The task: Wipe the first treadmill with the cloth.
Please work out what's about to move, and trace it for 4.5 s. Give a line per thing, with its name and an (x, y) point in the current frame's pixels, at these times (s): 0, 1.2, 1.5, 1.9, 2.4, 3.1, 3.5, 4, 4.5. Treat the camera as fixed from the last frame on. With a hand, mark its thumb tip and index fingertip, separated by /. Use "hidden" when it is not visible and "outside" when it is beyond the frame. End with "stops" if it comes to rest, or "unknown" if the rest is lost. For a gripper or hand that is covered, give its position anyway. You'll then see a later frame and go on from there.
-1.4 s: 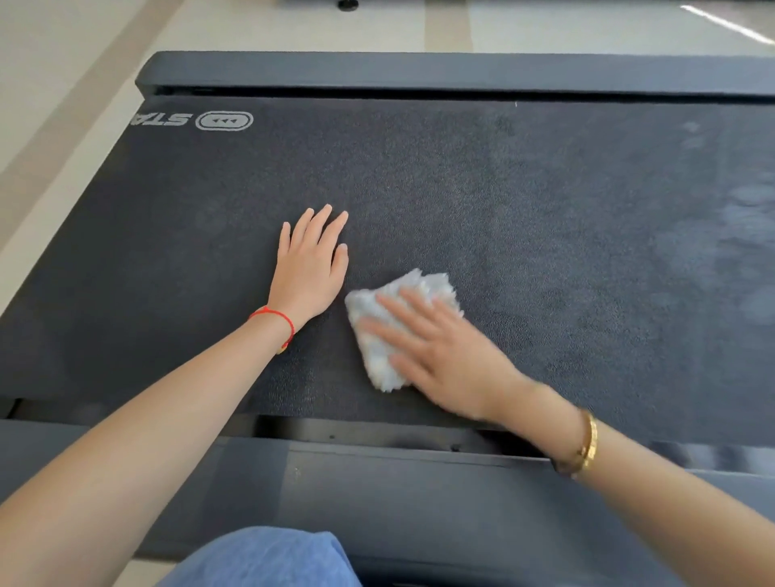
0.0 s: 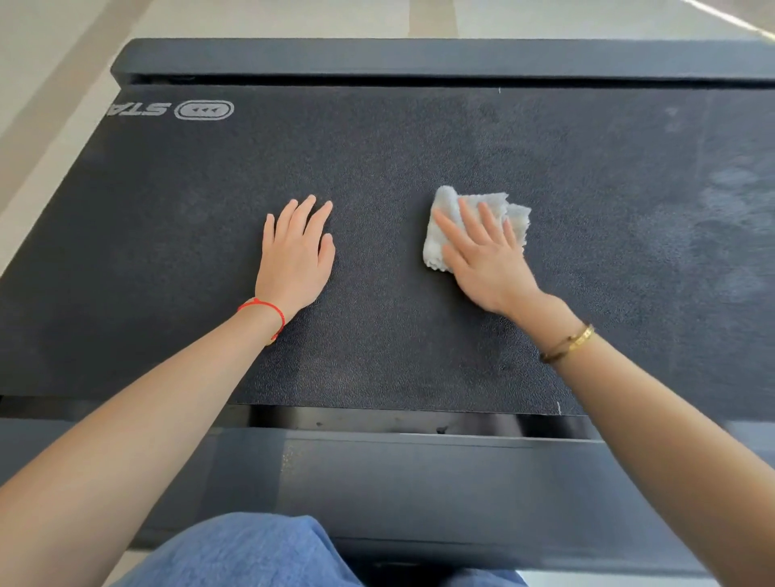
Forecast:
light gray cleaning cloth: (475, 230) (506, 296) (513, 268) (539, 160) (515, 103) (499, 91) (504, 105) (516, 183) (524, 266)
left hand: (324, 233)/(324, 201) (376, 233)/(367, 197) (414, 223)/(403, 187) (429, 207)/(416, 176) stops
right hand: (451, 243)/(441, 211) (491, 314)/(476, 272) (487, 284)/(475, 245) (518, 172)/(509, 144) (497, 114)/(489, 91) (481, 98)/(471, 77) (488, 116)/(476, 94) (509, 196)/(487, 168) (521, 288)/(489, 257)

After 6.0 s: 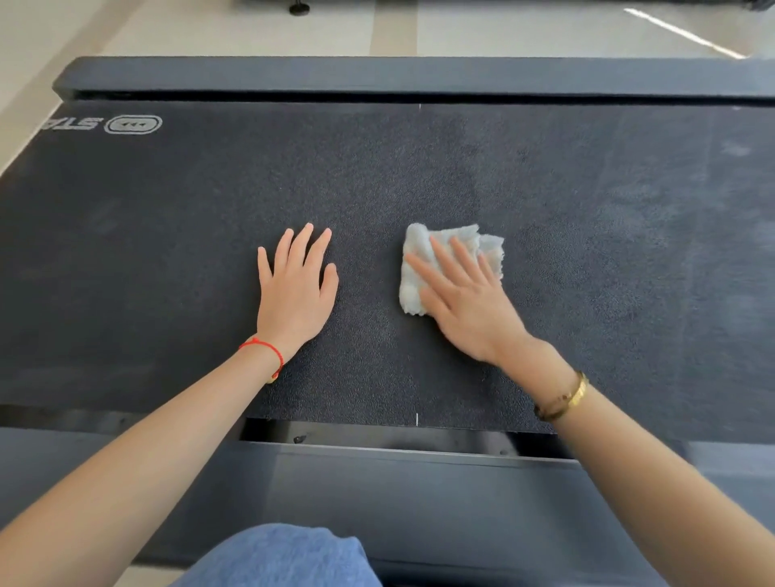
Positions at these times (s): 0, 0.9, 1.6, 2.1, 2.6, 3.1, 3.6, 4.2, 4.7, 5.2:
light gray cleaning cloth: (451, 267) (495, 248) (488, 127) (491, 109) (513, 116) (500, 181) (481, 252) (468, 302) (445, 357) (511, 355)
left hand: (327, 265)/(323, 230) (359, 238)/(351, 207) (395, 208)/(387, 178) (395, 205)/(385, 177) (396, 208)/(387, 178) (395, 210)/(386, 177) (396, 210)/(386, 178) (395, 212)/(387, 182) (397, 217)/(396, 188) (451, 218)/(448, 183)
right hand: (426, 287)/(413, 251) (477, 266)/(466, 229) (463, 135)/(461, 114) (467, 115)/(465, 95) (490, 126)/(490, 104) (486, 192)/(473, 167) (473, 268)/(456, 233) (462, 322)/(442, 282) (431, 388)/(409, 342) (503, 385)/(477, 339)

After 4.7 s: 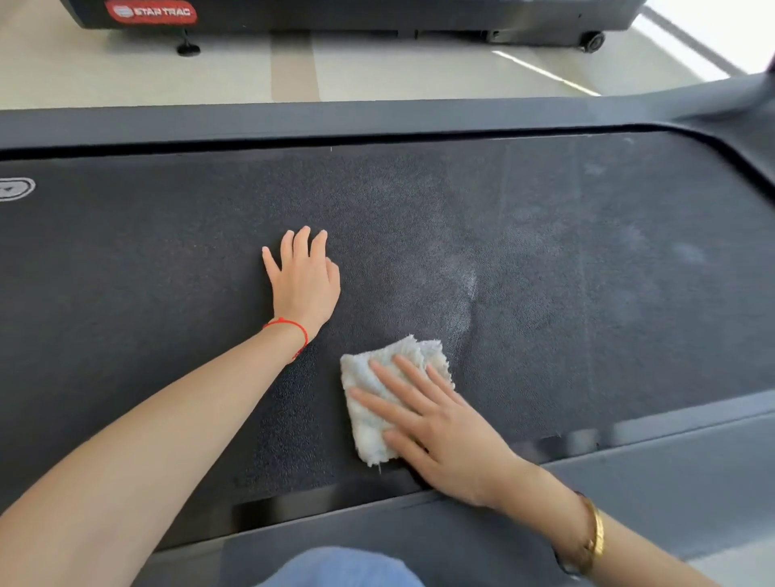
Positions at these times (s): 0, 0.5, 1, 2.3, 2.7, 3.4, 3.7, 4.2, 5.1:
light gray cleaning cloth: (395, 397) (454, 382) (482, 259) (417, 174) (474, 150) (494, 259) (512, 241) (523, 293) (543, 354)
left hand: (324, 260)/(319, 232) (377, 256)/(369, 223) (396, 257)/(380, 229) (407, 247)/(392, 217) (410, 246)/(393, 216) (409, 247)/(393, 219) (410, 250)/(396, 222) (416, 272)/(402, 242) (417, 274)/(403, 245)
right hand: (387, 430)/(357, 389) (451, 412)/(422, 373) (466, 280)/(447, 249) (405, 186)/(388, 169) (457, 161)/(447, 143) (487, 277)/(463, 251) (500, 256)/(481, 230) (515, 311)/(493, 281) (537, 380)/(507, 348)

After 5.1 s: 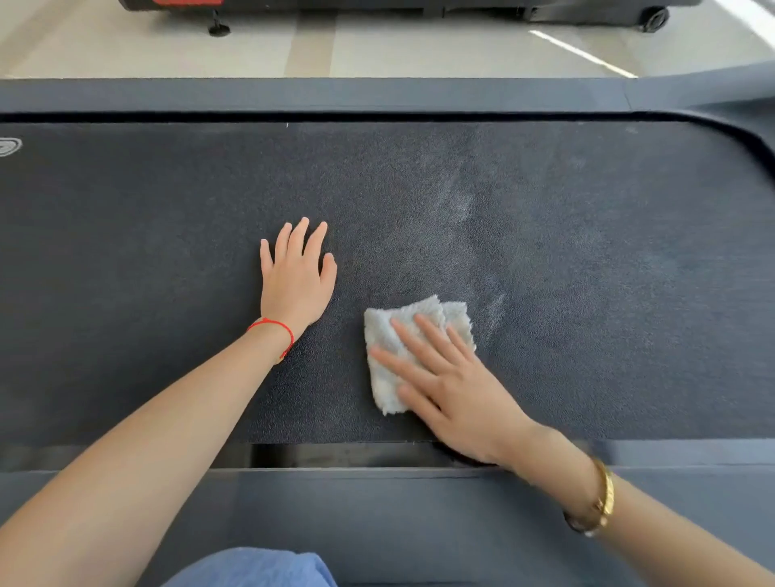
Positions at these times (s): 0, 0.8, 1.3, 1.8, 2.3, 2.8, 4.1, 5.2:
light gray cleaning cloth: (418, 352) (450, 282) (436, 311) (505, 183) (507, 141) (492, 155) (521, 246) (493, 378)
left hand: (325, 254)/(319, 223) (325, 254)/(317, 222) (364, 238)/(360, 205) (413, 225)/(404, 192) (422, 229)/(406, 197) stops
right hand: (405, 379)/(379, 340) (437, 300)/(424, 264) (417, 336)/(399, 298) (484, 198)/(476, 172) (488, 152)/(481, 131) (482, 167)/(470, 143) (518, 266)/(493, 237) (497, 412)/(459, 377)

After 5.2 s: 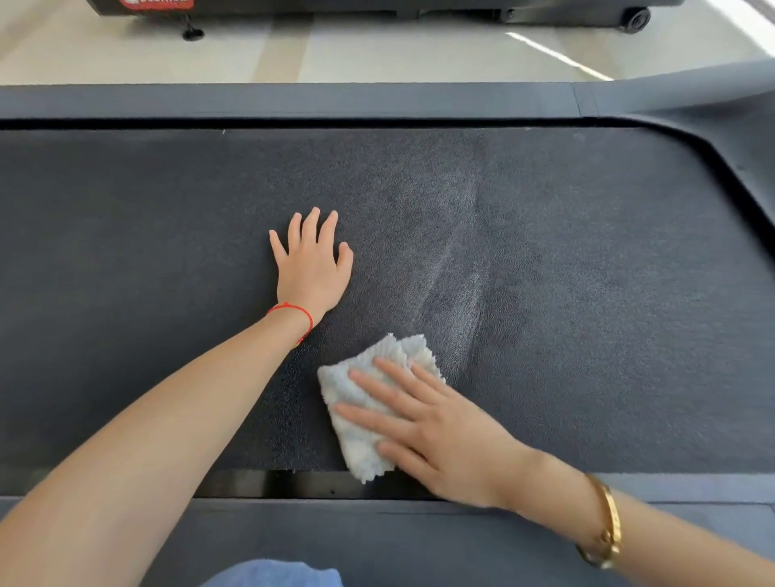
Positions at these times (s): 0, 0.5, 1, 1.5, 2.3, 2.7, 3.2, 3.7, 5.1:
light gray cleaning cloth: (380, 403) (398, 362) (459, 285) (510, 193) (463, 166) (512, 160) (529, 208) (518, 280) (535, 359)
left hand: (339, 244)/(329, 213) (338, 244)/(328, 213) (341, 243)/(332, 213) (421, 235)/(411, 201) (425, 236)/(411, 204) (426, 234)/(413, 204) (423, 238)/(412, 206) (423, 253)/(419, 218) (442, 267)/(439, 230)
right hand: (380, 440)/(344, 402) (387, 392)/(362, 351) (437, 307)/(423, 270) (485, 205)/(484, 179) (445, 178)/(435, 156) (492, 173)/(486, 151) (508, 221)/(498, 196) (501, 299)/(487, 261) (512, 385)/(496, 340)

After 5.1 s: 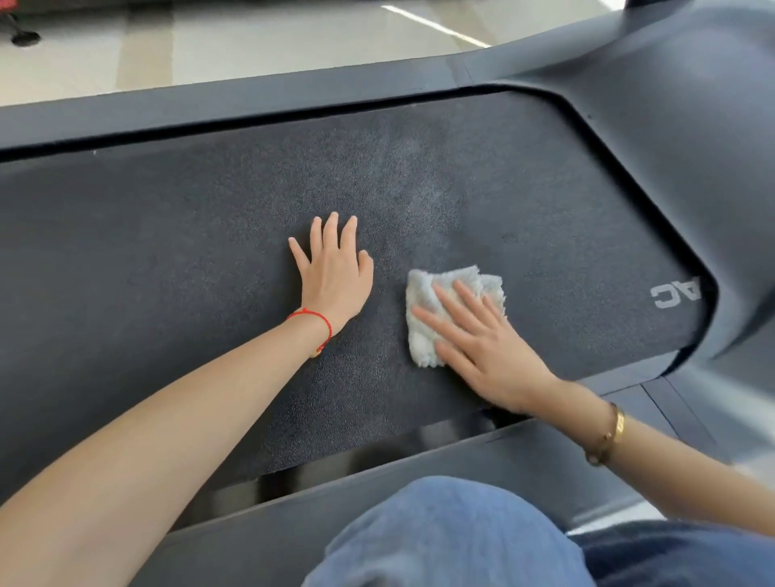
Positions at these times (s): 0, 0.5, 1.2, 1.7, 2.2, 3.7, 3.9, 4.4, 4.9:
light gray cleaning cloth: (454, 315) (493, 218) (472, 145) (480, 113) (469, 109) (532, 331) (552, 246) (565, 262) (574, 283)
left hand: (359, 250)/(349, 215) (408, 208)/(394, 177) (420, 201)/(401, 172) (420, 200)/(401, 172) (418, 201)/(401, 171) (434, 236)/(420, 204) (435, 236)/(421, 204) (435, 237)/(419, 205) (466, 223)/(448, 191)
right hand: (440, 342)/(419, 306) (482, 235)/(463, 207) (453, 159)/(442, 137) (462, 123)/(453, 106) (457, 120)/(448, 100) (542, 353)/(509, 326) (541, 265)/(523, 233) (555, 283)/(537, 250) (568, 309)/(545, 274)

